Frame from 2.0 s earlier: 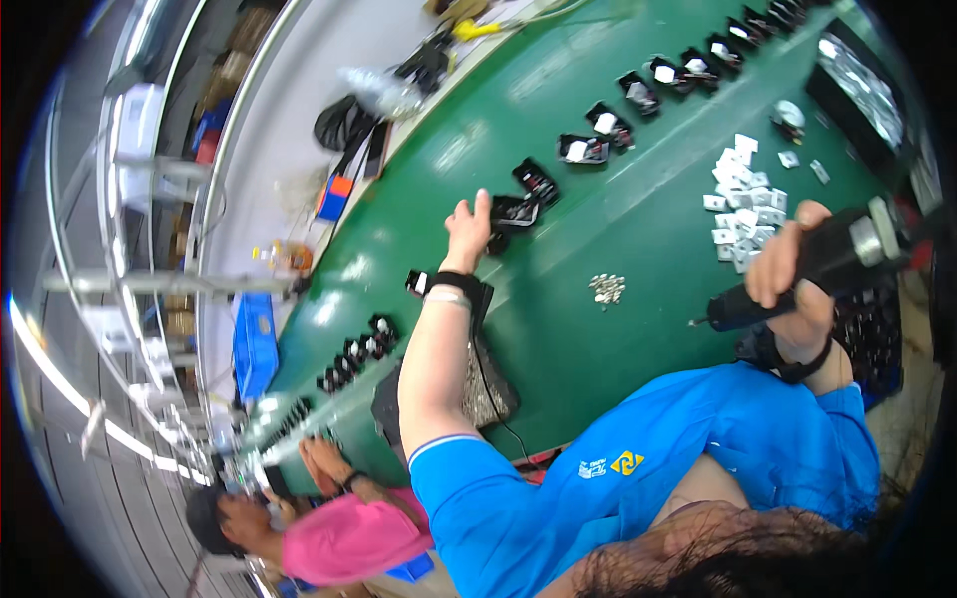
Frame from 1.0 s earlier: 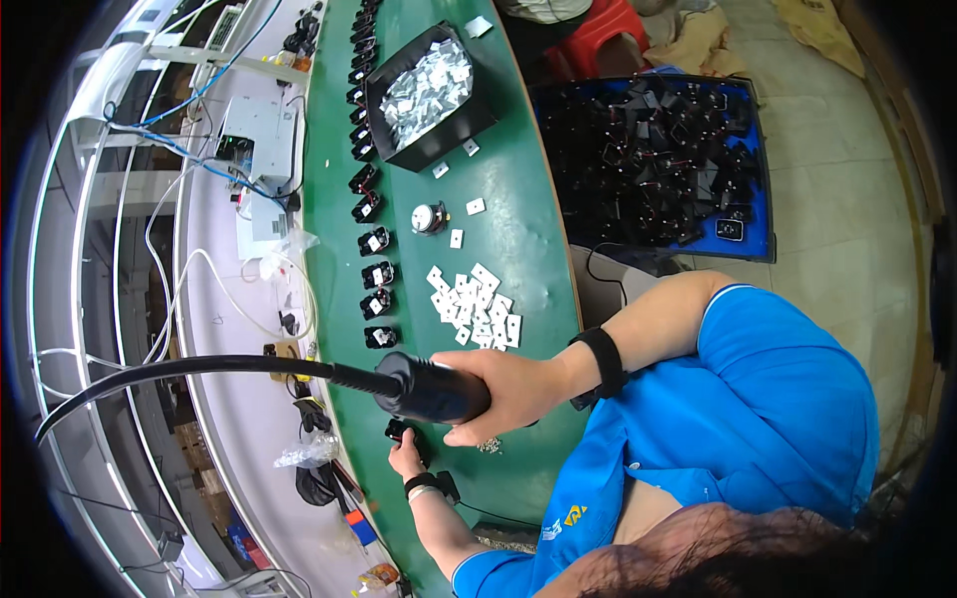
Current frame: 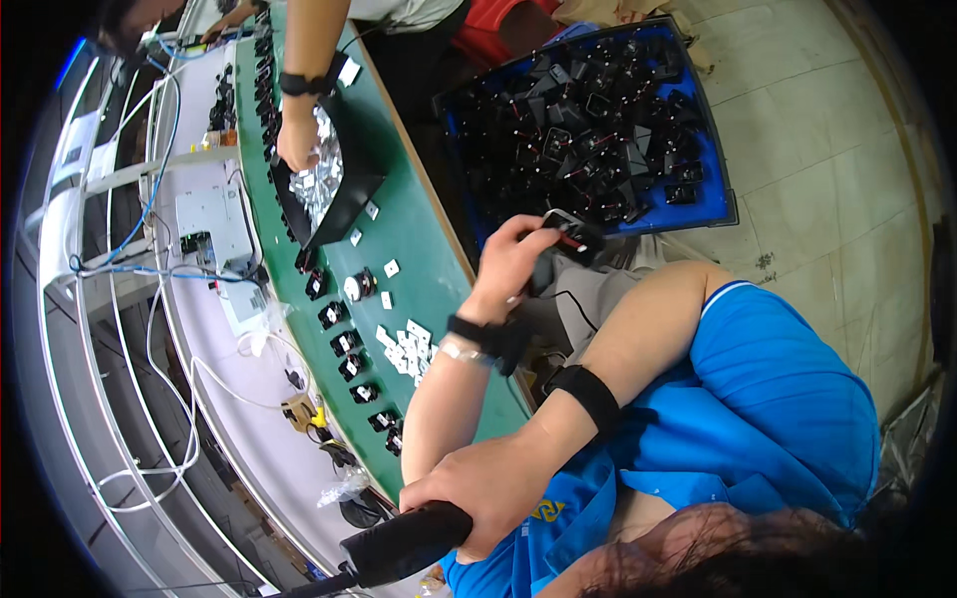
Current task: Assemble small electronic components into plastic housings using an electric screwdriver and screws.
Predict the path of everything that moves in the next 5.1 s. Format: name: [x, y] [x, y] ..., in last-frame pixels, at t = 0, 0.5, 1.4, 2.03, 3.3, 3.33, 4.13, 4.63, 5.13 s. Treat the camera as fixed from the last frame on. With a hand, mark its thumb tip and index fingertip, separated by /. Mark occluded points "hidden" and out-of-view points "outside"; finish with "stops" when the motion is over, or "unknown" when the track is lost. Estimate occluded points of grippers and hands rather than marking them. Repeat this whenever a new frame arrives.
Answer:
black electric screwdriver: [407, 544] [385, 527] [363, 463] [343, 452] [379, 466] stops
black housing with metal plate: [396, 441] [396, 441] [396, 441] [401, 432] [445, 448] [445, 448] [445, 448] [460, 430] [458, 450]
small silver screw: hidden hidden hidden hidden [467, 440] [467, 440] [474, 446] [417, 483] hidden
left hand: [549, 233]/[549, 229] [557, 206]/[548, 194] [449, 461]/[427, 468] [410, 425]/[390, 442] [471, 441]/[461, 435] [471, 442]/[462, 436] [475, 454]/[476, 438] [495, 420]/[444, 425] [498, 430]/[439, 445]
right hand: [472, 554]/[419, 523] [457, 537]/[408, 504] [364, 472]/[329, 442] [331, 451]/[302, 435] [353, 470]/[323, 445] [353, 470]/[322, 444] [370, 482]/[333, 451] [375, 474]/[334, 442] [381, 481]/[346, 450]

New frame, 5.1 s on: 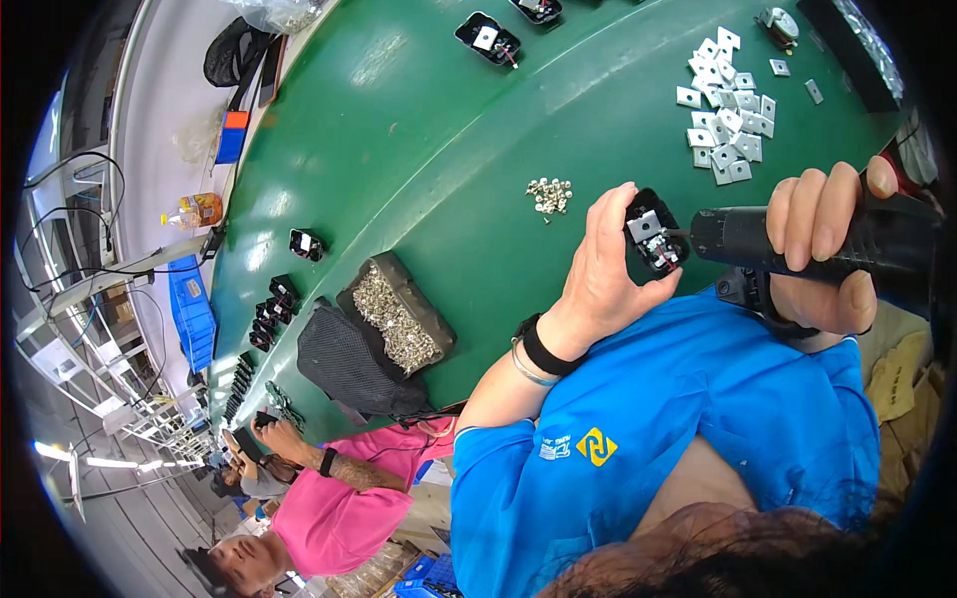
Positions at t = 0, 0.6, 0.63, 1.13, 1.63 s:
black electric screwdriver: [819, 242] [814, 245] [815, 246] [808, 274] [867, 262]
black housing with metal plate: [653, 235] [665, 241] [666, 241] [663, 255] [457, 113]
left hand: [668, 270]/[629, 183] [677, 275]/[647, 187] [678, 275]/[650, 187] [676, 287]/[652, 197] [485, 127]/[420, 90]
right hand: [860, 317]/[871, 169] [850, 330]/[873, 161] [851, 329]/[873, 161] [806, 365]/[845, 222] unknown

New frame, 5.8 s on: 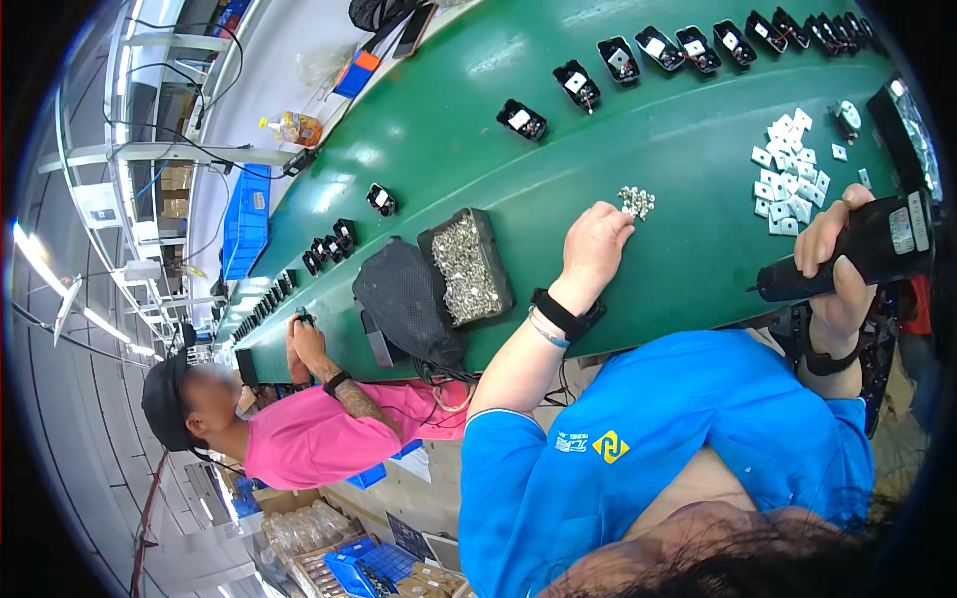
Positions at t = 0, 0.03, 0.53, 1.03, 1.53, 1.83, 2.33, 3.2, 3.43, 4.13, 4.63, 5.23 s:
black electric screwdriver: [852, 251] [853, 245] [816, 200] [807, 196] [810, 192] [818, 194] [839, 214] [811, 215] [810, 217] [801, 230] [803, 226] [840, 245]
black housing with metal plate: [577, 85] [577, 85] [577, 85] [577, 85] [577, 85] [577, 85] [578, 92] [694, 221] [697, 222] [691, 230] [691, 233] [626, 149]
small silver screw: hidden hidden hidden [680, 238] [686, 236] [686, 215] [710, 217] hidden hidden hidden hidden hidden
left hand: [628, 229]/[628, 224] [627, 229]/[628, 224] [657, 233]/[664, 228] [669, 232]/[682, 235] [674, 232]/[690, 235] [572, 132]/[541, 82] [590, 120]/[549, 77] [696, 284]/[682, 209] [697, 287]/[686, 210] [695, 295]/[688, 220] [695, 291]/[697, 221] [633, 191]/[614, 145]
right hand: [838, 268]/[841, 187] [837, 263]/[839, 182] [868, 218]/[844, 108] [852, 211]/[829, 109] [846, 196]/[824, 110] [858, 196]/[840, 112] [883, 225]/[871, 133] [857, 258]/[853, 148] [853, 262]/[850, 146] [811, 301]/[828, 188] [810, 271]/[815, 170] [882, 316]/[899, 194]

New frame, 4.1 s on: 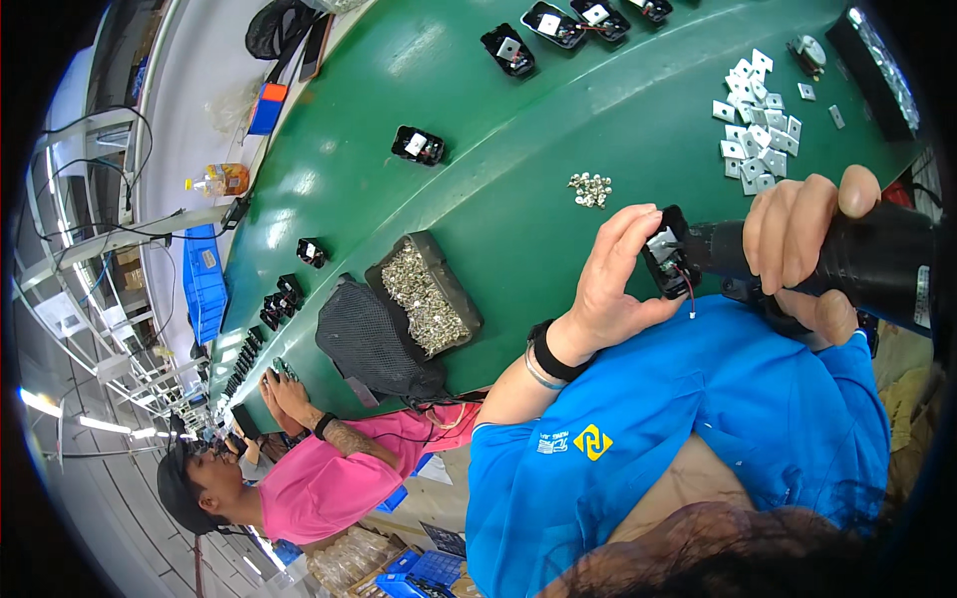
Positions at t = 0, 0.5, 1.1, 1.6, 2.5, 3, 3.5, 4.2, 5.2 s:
black electric screwdriver: [815, 257] [816, 247] [856, 260] [847, 237] [854, 218] [835, 210] [840, 204] [836, 204] [831, 228]
black housing with metal plate: [670, 253] [671, 259] [571, 157] [438, 144] stops
black housing with metal plate: [508, 51] [508, 51] [508, 51] [508, 51] [508, 51] [508, 51] [508, 51] [540, 122] [643, 249]
small silver screw: hidden hidden hidden hidden [641, 218] [662, 228] [675, 223] [684, 221] [699, 233]
left hand: [677, 291]/[660, 215] [677, 286]/[670, 214] [587, 182]/[556, 135] [545, 165]/[534, 140] [630, 225]/[631, 206] [650, 229]/[664, 219] [529, 121]/[504, 85] [565, 157]/[524, 109] [631, 270]/[622, 211]
right hand: [823, 345]/[851, 202] [825, 310]/[829, 167] unknown

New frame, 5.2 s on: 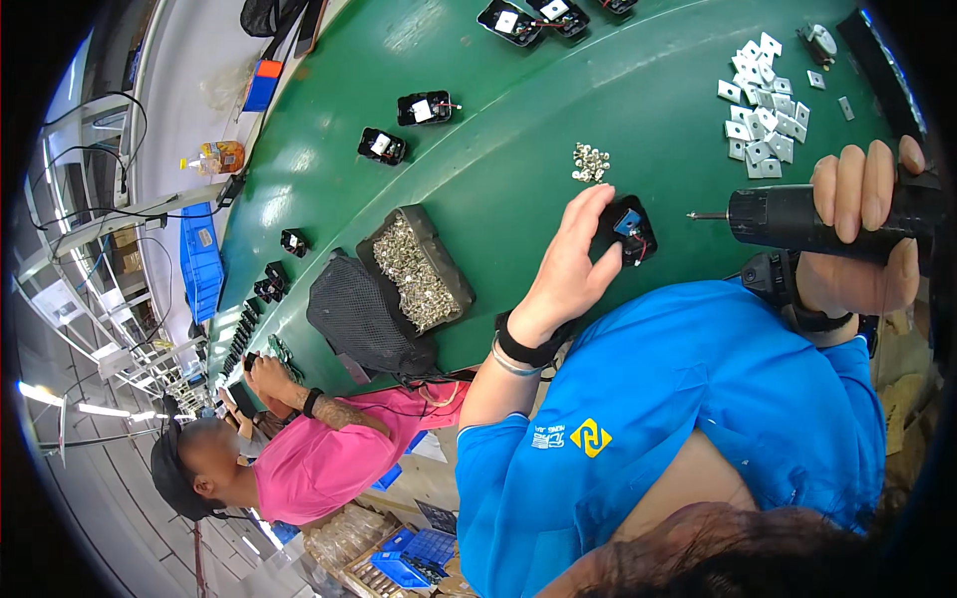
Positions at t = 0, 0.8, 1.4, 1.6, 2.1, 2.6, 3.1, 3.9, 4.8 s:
black electric screwdriver: [837, 218] [830, 223] [824, 216] [823, 218] [816, 217] [814, 225] [812, 225] [841, 243] [828, 221]
black housing with metal plate: [630, 230] [631, 235] [635, 237] [637, 235] [634, 234] [657, 240] [666, 243] [639, 225] [410, 111]
small silver screw: [691, 215] [684, 227] [685, 223] [684, 224] [669, 233] hidden hidden hidden hidden
left hand: [621, 251]/[613, 190] [625, 228]/[618, 194] [628, 224]/[629, 196] [630, 224]/[630, 192] [641, 271]/[621, 191] [669, 278]/[638, 191] [675, 282]/[649, 196] [641, 247]/[617, 166] [580, 187]/[577, 175]
right hand: [910, 277]/[905, 141] [901, 269]/[891, 130] [888, 255]/[876, 126] [888, 252]/[875, 123] [873, 248]/[859, 116] [864, 274]/[855, 124] [857, 283]/[852, 130] [894, 333]/[909, 173] [877, 254]/[863, 123]

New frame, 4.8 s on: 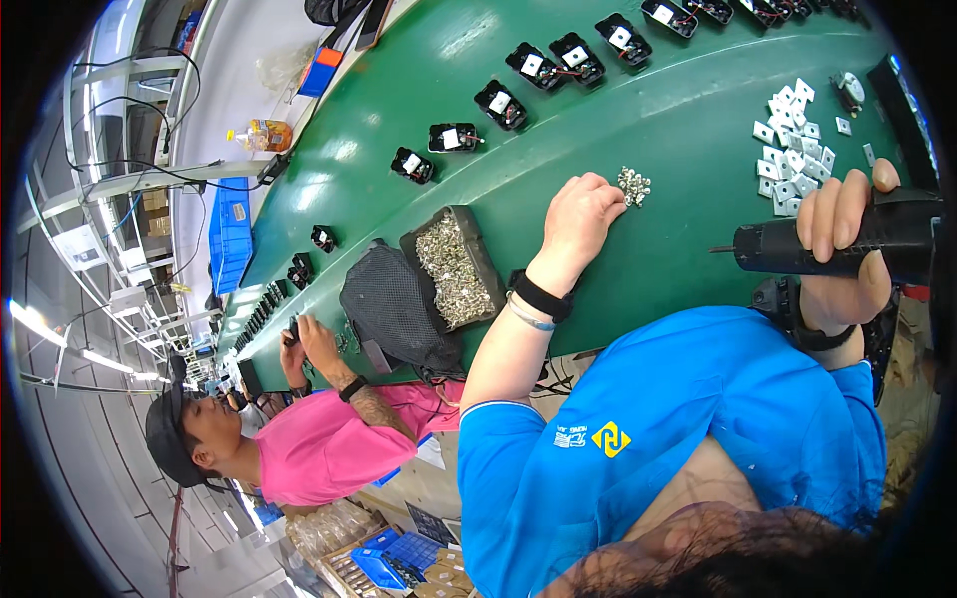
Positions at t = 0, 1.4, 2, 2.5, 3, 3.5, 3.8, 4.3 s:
black electric screwdriver: [837, 245] [823, 226] [836, 206] [854, 213] [835, 225] [827, 238] [824, 235] [821, 255]
black housing with metal plate: [535, 66] [535, 66] [535, 66] [513, 78] [612, 178] [687, 225] [692, 227] [695, 233]
small silver screw: hidden [671, 225] [679, 203] [705, 202] [696, 217] hidden hidden hidden
left hand: [620, 209]/[618, 196] [654, 215]/[663, 215] [630, 167]/[626, 152] [530, 101]/[494, 63] [628, 219]/[591, 158] [687, 277]/[656, 194] [692, 274]/[667, 196] [692, 278]/[679, 204]
right hand: [878, 275]/[872, 160] [876, 285]/[877, 128] [888, 244]/[884, 122] [903, 255]/[903, 139] [895, 266]/[891, 146] [872, 305]/[882, 160] [865, 301]/[875, 157] [822, 338]/[851, 209]

